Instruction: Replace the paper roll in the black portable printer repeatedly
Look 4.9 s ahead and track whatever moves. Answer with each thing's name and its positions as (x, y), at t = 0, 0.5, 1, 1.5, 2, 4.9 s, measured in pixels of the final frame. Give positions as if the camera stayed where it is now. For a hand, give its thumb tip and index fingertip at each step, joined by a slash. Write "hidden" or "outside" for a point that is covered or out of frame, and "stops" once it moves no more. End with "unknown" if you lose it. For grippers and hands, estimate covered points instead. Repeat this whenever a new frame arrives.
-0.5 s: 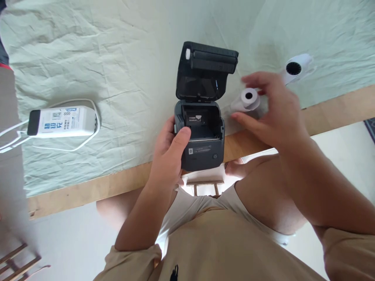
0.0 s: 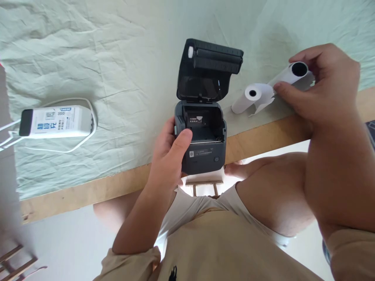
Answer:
white paper roll with wide black core: (291, 76) (265, 108) (207, 123) (210, 122) (209, 125) hidden
left hand: (193, 123)/(192, 116) (193, 123)/(192, 117) (192, 126)/(190, 117) (191, 127)/(190, 119) (191, 126)/(190, 118) (201, 130)/(190, 116)
right hand: (267, 88)/(281, 64) (258, 130)/(266, 82) (216, 122)/(213, 131) (216, 124)/(221, 131) (215, 126)/(220, 133) (209, 137)/(241, 143)

